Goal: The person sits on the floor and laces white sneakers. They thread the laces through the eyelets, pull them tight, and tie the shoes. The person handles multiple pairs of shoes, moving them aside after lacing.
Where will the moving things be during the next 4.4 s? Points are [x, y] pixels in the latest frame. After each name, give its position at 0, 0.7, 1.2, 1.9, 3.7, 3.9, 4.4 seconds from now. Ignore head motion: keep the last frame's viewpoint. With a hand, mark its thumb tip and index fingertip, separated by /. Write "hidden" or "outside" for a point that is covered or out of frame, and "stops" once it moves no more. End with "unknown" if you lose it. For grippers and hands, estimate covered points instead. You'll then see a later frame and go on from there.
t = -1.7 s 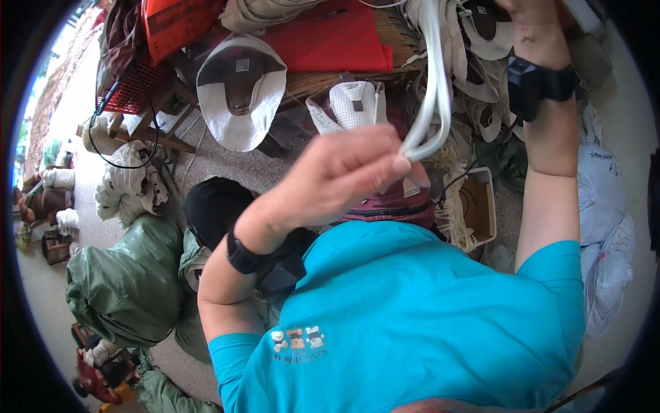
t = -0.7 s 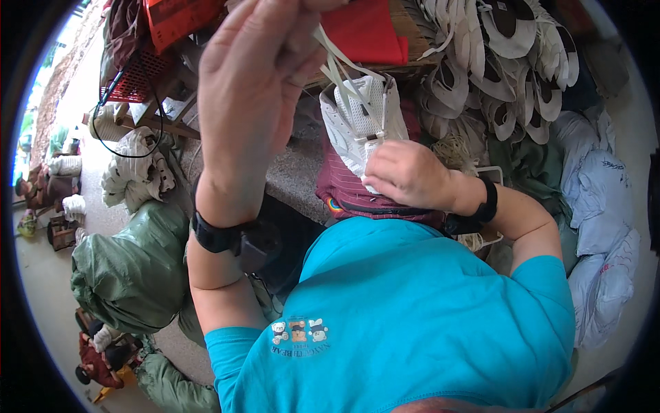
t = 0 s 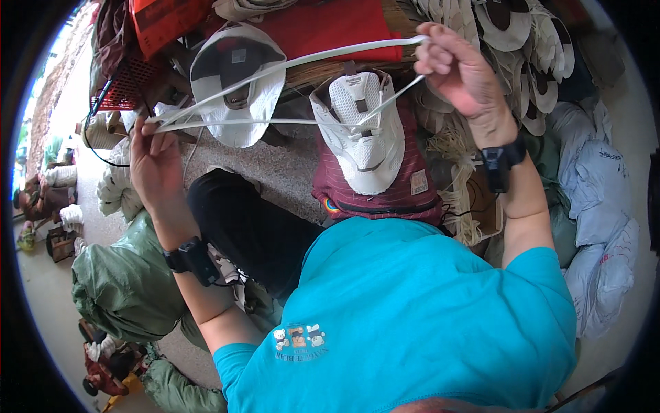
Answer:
left hand: [134, 130]/[143, 114] [102, 189]/[105, 179] [328, 135]/[337, 138] [340, 134]/[337, 132] [357, 140]/[351, 132] [356, 135]/[352, 129] [362, 128]/[359, 119]
right hand: [439, 34]/[420, 30] [565, 106]/[563, 98] [398, 114]/[393, 114] [386, 119]/[393, 128] [375, 121]/[377, 115] [381, 119]/[387, 120] [388, 116]/[384, 102]

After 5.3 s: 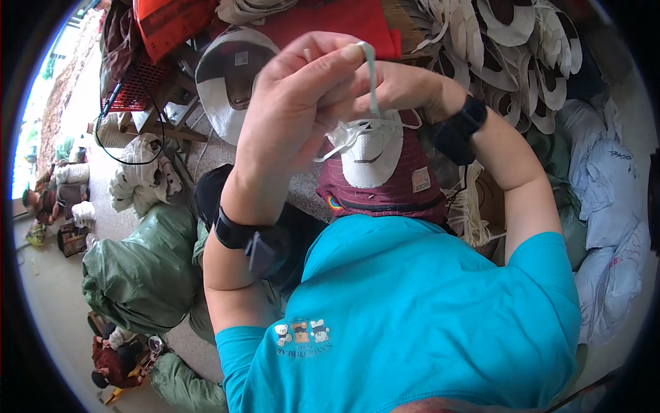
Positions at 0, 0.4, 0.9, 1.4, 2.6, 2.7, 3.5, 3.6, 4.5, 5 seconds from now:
white mesh sneaker upper: [369, 139] [369, 139] [360, 130] [361, 129] [363, 132] stops
left hand: [340, 49]/[351, 53] [141, 144]/[142, 136] [119, 177]/[120, 180] [222, 124]/[221, 107] [334, 126]/[326, 124] [333, 125]/[326, 120] [353, 92]/[354, 106] [336, 81]/[346, 94] [351, 113]/[345, 106] [350, 112]/[345, 106]
right hand: [343, 114]/[332, 119] [481, 13]/[477, 16] [561, 27]/[554, 25] [464, 61]/[453, 57] [396, 111]/[389, 99] [394, 109]/[385, 96] [377, 100]/[384, 100] [367, 88]/[373, 95] [371, 95]/[370, 86] [370, 94]/[369, 85]

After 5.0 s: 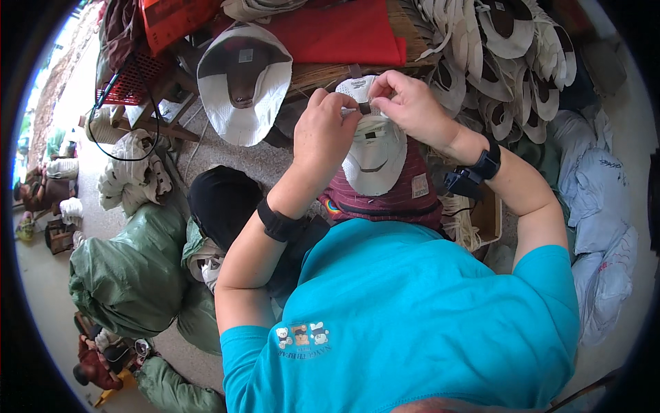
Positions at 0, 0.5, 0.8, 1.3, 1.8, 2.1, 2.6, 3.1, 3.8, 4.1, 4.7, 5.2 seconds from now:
white mesh sneaker upper: [371, 137] [370, 139] [371, 137] [370, 138] [365, 136] [367, 119] [372, 120] [371, 109] [368, 134] stops
white flat shoelace: [370, 125] [368, 126] [369, 124] [367, 125] [356, 126] [375, 124] [378, 124] [388, 111] [368, 123] [371, 120] [367, 115] [364, 119]
left hand: [355, 116]/[350, 109] [353, 114]/[347, 108] [355, 113]/[348, 105] [356, 115]/[351, 107] [337, 102]/[333, 98] [324, 116]/[335, 110] [342, 120]/[339, 115] [352, 117]/[350, 112] [340, 112]/[333, 103] [352, 120]/[345, 114] [271, 116]/[268, 103] [337, 137]/[336, 124]
right hand: [375, 98]/[375, 90] [374, 104]/[371, 93] [380, 99]/[377, 85] [381, 103]/[372, 90] [366, 106]/[358, 96] [355, 191]/[348, 188] [367, 191]/[367, 184] [370, 164]/[370, 152] [384, 95]/[389, 88] [388, 68]/[384, 71] [465, 47]/[462, 39] [378, 116]/[391, 118]

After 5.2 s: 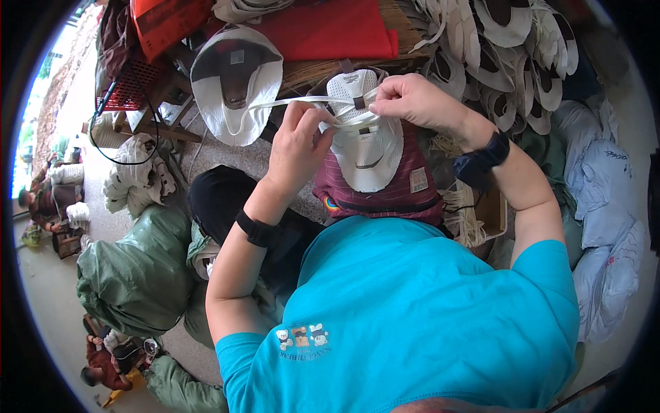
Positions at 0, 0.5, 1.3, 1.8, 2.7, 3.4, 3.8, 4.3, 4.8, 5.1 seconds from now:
white flat shoelace: [358, 114] [359, 111] [365, 113] [365, 115] [361, 118] [361, 115] [363, 119] [354, 122] [368, 117] [372, 118]
left hand: [332, 132]/[330, 120] [338, 127]/[338, 122] [335, 103]/[328, 98] [291, 124]/[294, 119] [322, 152]/[322, 151] [267, 106]/[282, 105] [348, 123]/[345, 113] [337, 128]/[328, 123] [283, 123]/[288, 127] [295, 138]/[298, 145]
right hand: [373, 110]/[386, 112] [372, 95]/[376, 84] [393, 92]/[395, 84] [415, 72]/[420, 88] [374, 98]/[382, 98] [376, 106]/[373, 103] [374, 101]/[374, 102] [374, 100]/[379, 106] [404, 89]/[405, 97] [424, 104]/[427, 107]

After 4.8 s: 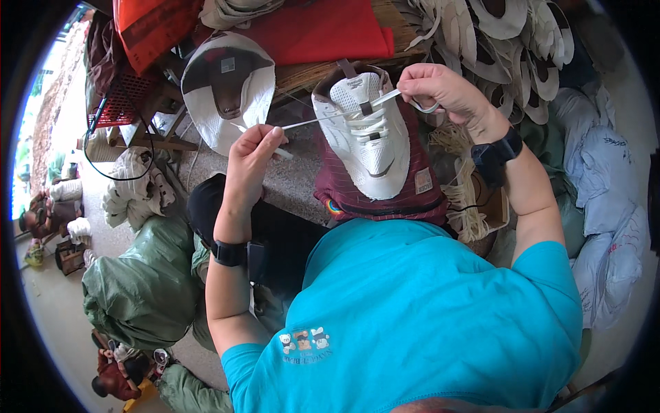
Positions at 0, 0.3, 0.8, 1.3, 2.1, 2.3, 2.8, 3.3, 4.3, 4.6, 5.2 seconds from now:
left hand: [280, 131]/[284, 134] [293, 145]/[296, 152] [178, 153]/[191, 145] [210, 148]/[212, 130] [327, 124]/[325, 131] [326, 121]/[316, 122] [323, 117]/[328, 98] [338, 111]/[330, 111] [351, 59]/[363, 60] [290, 92]/[300, 100] [314, 117]/[312, 122]
right hand: [402, 89]/[404, 97] [422, 101]/[425, 104] [493, 83]/[487, 76] [440, 82]/[434, 73] [390, 103]/[383, 90] [391, 103]/[380, 90] [392, 94]/[379, 84] [379, 96]/[385, 99] [350, 22]/[340, 34] [403, 47]/[390, 41] [398, 89]/[399, 88]

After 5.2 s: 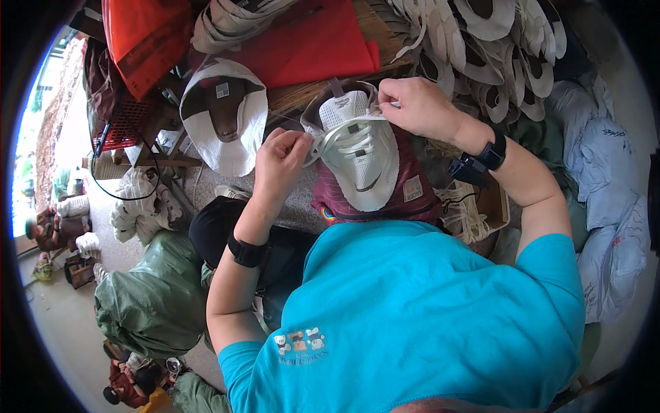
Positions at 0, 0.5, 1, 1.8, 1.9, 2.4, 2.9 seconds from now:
white sneaker upper with brown lining: [224, 117] [224, 117] [224, 117] [224, 117] [224, 117] [239, 99] [345, 124]
left hand: [307, 137]/[306, 141] [312, 136]/[315, 148] [312, 134]/[303, 123] [318, 130]/[312, 117] [247, 135]/[225, 122] [223, 141]/[217, 128] [365, 170]/[376, 150]
right hand: [386, 104]/[388, 103] [375, 106]/[371, 90] [382, 103]/[374, 98] [339, 72]/[340, 77] [345, 68]/[344, 72] [349, 47]/[341, 68] [368, 62]/[360, 64]

